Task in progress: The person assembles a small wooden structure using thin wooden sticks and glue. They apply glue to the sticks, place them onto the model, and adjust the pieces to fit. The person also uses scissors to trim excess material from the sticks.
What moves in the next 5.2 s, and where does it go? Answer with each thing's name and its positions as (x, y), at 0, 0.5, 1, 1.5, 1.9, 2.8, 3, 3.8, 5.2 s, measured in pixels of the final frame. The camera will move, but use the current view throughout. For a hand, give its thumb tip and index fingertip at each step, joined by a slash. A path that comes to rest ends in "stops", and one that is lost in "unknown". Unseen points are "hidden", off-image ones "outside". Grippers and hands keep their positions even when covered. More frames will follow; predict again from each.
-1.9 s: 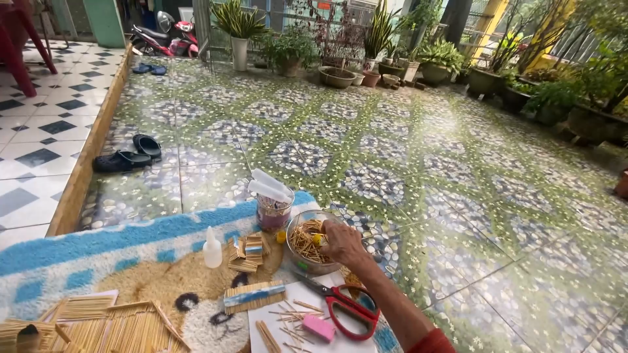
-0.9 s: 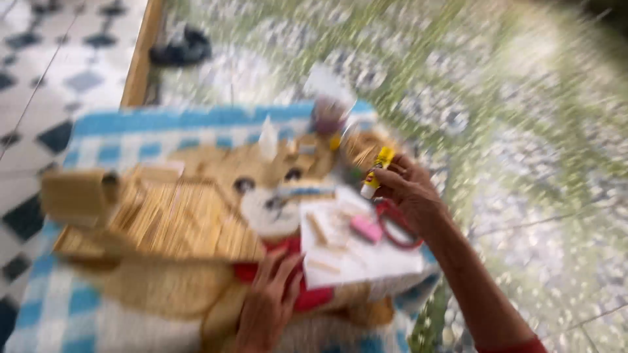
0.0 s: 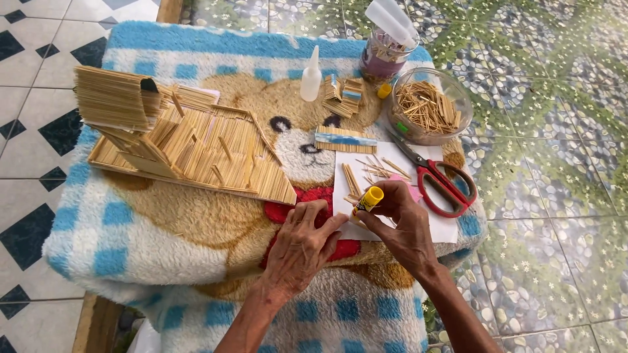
yellow glue stick: (367, 202) (365, 204) (382, 211) (370, 213) (361, 207) (358, 208) (353, 208) (358, 209) (429, 110)
thin wooden stick: (357, 224) (353, 220) (356, 225) (351, 224) (348, 222) (343, 221) (341, 220) (341, 220) (356, 219)
left hand: (342, 232)/(345, 212) (342, 229)/(344, 212) (337, 225)/(342, 219) (332, 227)/(339, 222) (331, 227)/(339, 216) (361, 251)/(366, 224) (361, 250)/(366, 226) (359, 249)/(364, 228) (365, 246)/(371, 227)
right hand: (357, 219)/(371, 194) (356, 220)/(369, 193) (373, 225)/(382, 197) (363, 225)/(371, 199) (356, 221)/(361, 194) (353, 223)/(362, 200) (348, 220)/(355, 201) (350, 224)/(360, 202) (430, 118)/(440, 112)

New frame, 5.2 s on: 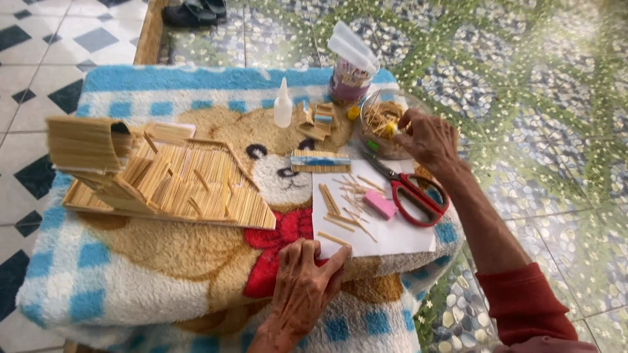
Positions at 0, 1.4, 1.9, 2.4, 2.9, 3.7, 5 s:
thin wooden stick: (334, 239) (314, 209) (323, 221) (324, 225) (321, 228) (331, 227) hidden
left hand: (344, 266)/(349, 246) (287, 222)/(303, 198) (282, 219)/(310, 209) (286, 221)/(315, 212) (286, 223)/(315, 214) (283, 260)/(295, 248) unknown
right hand: (397, 136)/(405, 130) (342, 239)/(348, 187) (329, 252)/(318, 196) (329, 250)/(321, 201) (326, 246)/(321, 205) (330, 253)/(329, 201) (293, 270)/(275, 235)

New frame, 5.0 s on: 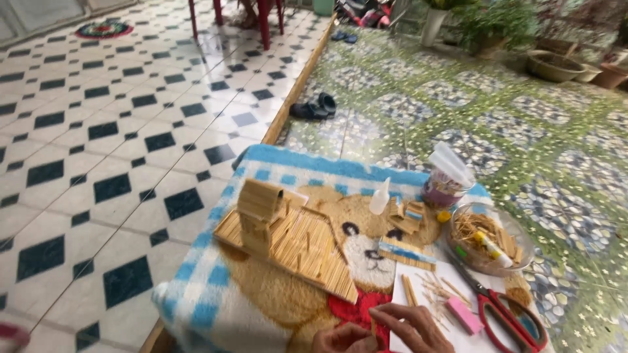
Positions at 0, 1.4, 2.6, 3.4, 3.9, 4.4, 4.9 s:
right hand: (380, 352)/(369, 313) (296, 267)/(314, 230) (289, 266)/(304, 230) (290, 263)/(307, 224) (287, 265)/(303, 228) stops

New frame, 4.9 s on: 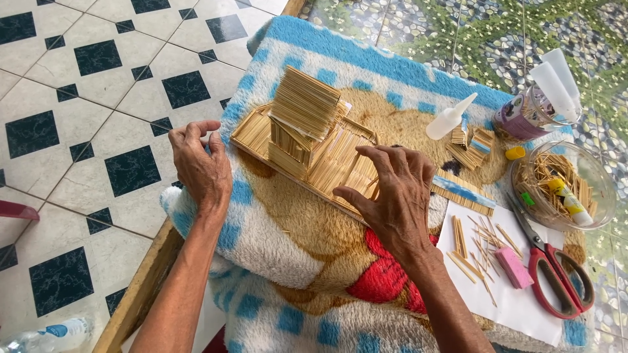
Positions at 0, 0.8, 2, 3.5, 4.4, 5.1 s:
right hand: (333, 192)/(360, 150) (333, 194)/(361, 149) (333, 193)/(360, 150) (451, 219)/(461, 203) (465, 255)/(459, 242) (465, 256)/(458, 242)

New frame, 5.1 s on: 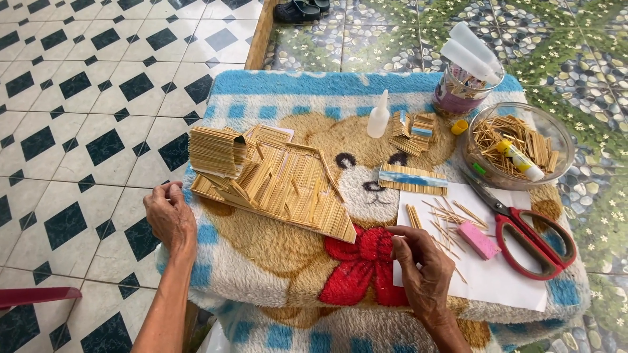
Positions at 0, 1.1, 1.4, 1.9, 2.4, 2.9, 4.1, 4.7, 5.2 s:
right hand: (397, 241)/(393, 230) (388, 242)/(385, 234) (387, 240)/(384, 233) (388, 240)/(385, 233) (389, 238)/(385, 233) (467, 217)/(454, 210) (436, 250)/(435, 247) (445, 246)/(442, 239) (441, 261)/(438, 254)

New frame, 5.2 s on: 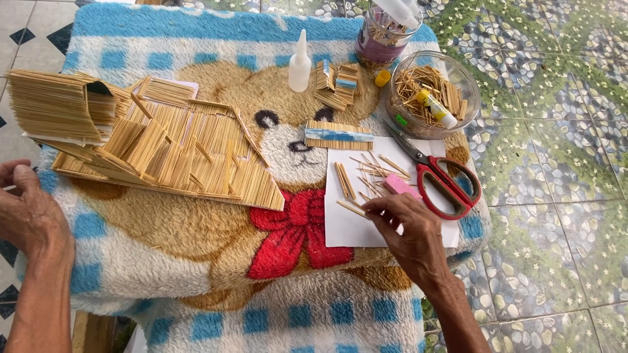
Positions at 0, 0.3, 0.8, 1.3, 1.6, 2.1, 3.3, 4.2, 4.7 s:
thin wooden stick: (352, 209) (343, 227) (351, 228) stops
thin wooden stick: (356, 203) (356, 203) (356, 203) (356, 203) (349, 215) (349, 217) (349, 221) stops
left hand: (18, 170)/(27, 163) outside/(6, 173) (154, 220)/(168, 219) (334, 236)/(336, 212) (332, 235)/(336, 218) (341, 252)/(341, 231) (342, 246)/(341, 226) (340, 245)/(337, 220) (343, 243)/(343, 217)
right hand: (370, 215)/(366, 208) (355, 234)/(349, 225) (392, 221)/(376, 211) (383, 228)/(368, 221) (380, 231)/(365, 223) (373, 234)/(364, 222) (366, 231)/(361, 220) (368, 236)/(368, 228) (368, 236)/(368, 232)

